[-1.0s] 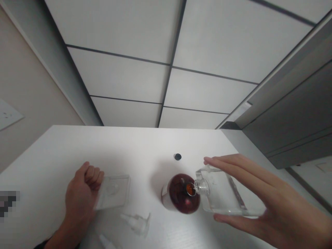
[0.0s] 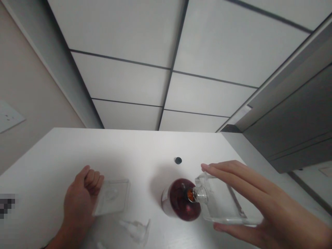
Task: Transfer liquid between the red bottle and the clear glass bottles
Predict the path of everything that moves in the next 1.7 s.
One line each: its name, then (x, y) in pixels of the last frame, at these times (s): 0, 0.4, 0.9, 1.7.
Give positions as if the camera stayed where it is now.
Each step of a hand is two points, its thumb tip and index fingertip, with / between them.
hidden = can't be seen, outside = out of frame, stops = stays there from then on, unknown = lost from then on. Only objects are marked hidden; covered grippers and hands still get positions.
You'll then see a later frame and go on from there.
right hand: (211, 213)/(201, 172) (210, 206)/(201, 172) stops

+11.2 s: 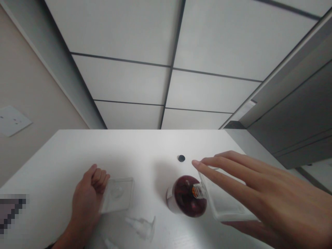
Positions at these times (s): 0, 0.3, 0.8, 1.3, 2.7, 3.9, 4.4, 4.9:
clear square glass bottle: (227, 195) (226, 195) (223, 195) (220, 195) (215, 195) (209, 193) (223, 193) (246, 220)
right hand: (236, 198)/(192, 166) (239, 198)/(193, 169) (237, 196)/(191, 171) (229, 198)/(189, 171) (208, 187)/(190, 183) (203, 196)/(196, 204) (225, 201)/(191, 174) (237, 244)/(233, 184)

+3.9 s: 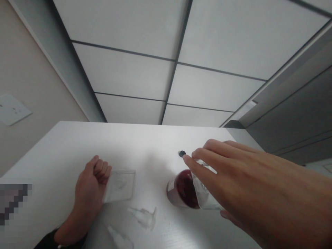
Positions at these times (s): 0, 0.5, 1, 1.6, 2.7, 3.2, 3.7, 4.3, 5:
clear square glass bottle: (213, 185) (226, 186) (246, 212) (227, 223) (260, 233) outside (260, 216) (243, 192) (241, 186)
right hand: (206, 188)/(200, 195) (227, 193)/(195, 167) (237, 233)/(235, 178) (228, 242)/(231, 204) outside/(259, 208) (266, 215)/(244, 220) (276, 233)/(239, 185) (258, 220)/(250, 165) (243, 208)/(246, 158)

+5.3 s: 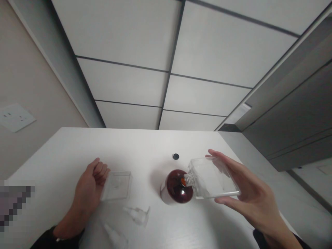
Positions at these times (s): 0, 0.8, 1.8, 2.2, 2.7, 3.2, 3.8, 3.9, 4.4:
clear square glass bottle: (213, 178) (209, 177) (204, 175) (204, 175) (203, 173) stops
right hand: (212, 196)/(217, 155) (213, 197)/(215, 153) (208, 194)/(202, 149) (210, 184)/(196, 148) (205, 184)/(189, 148) (204, 182)/(186, 149) (202, 180)/(181, 149) (201, 180)/(180, 148) (197, 180)/(177, 148)

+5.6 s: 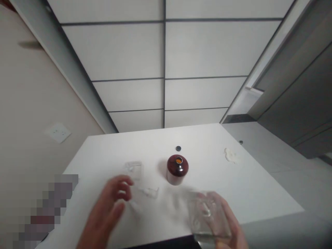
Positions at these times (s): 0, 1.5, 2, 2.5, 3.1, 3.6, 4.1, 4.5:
clear square glass bottle: (209, 220) (153, 151) stops
clear square glass bottle: (133, 172) (133, 172) (129, 175) (177, 207) (209, 182) (205, 169) stops
left hand: (135, 223)/(134, 187) (134, 187)/(133, 159) (129, 184)/(130, 164) (179, 219)/(183, 193) (182, 183)/(181, 159) (142, 152)/(140, 158) unknown

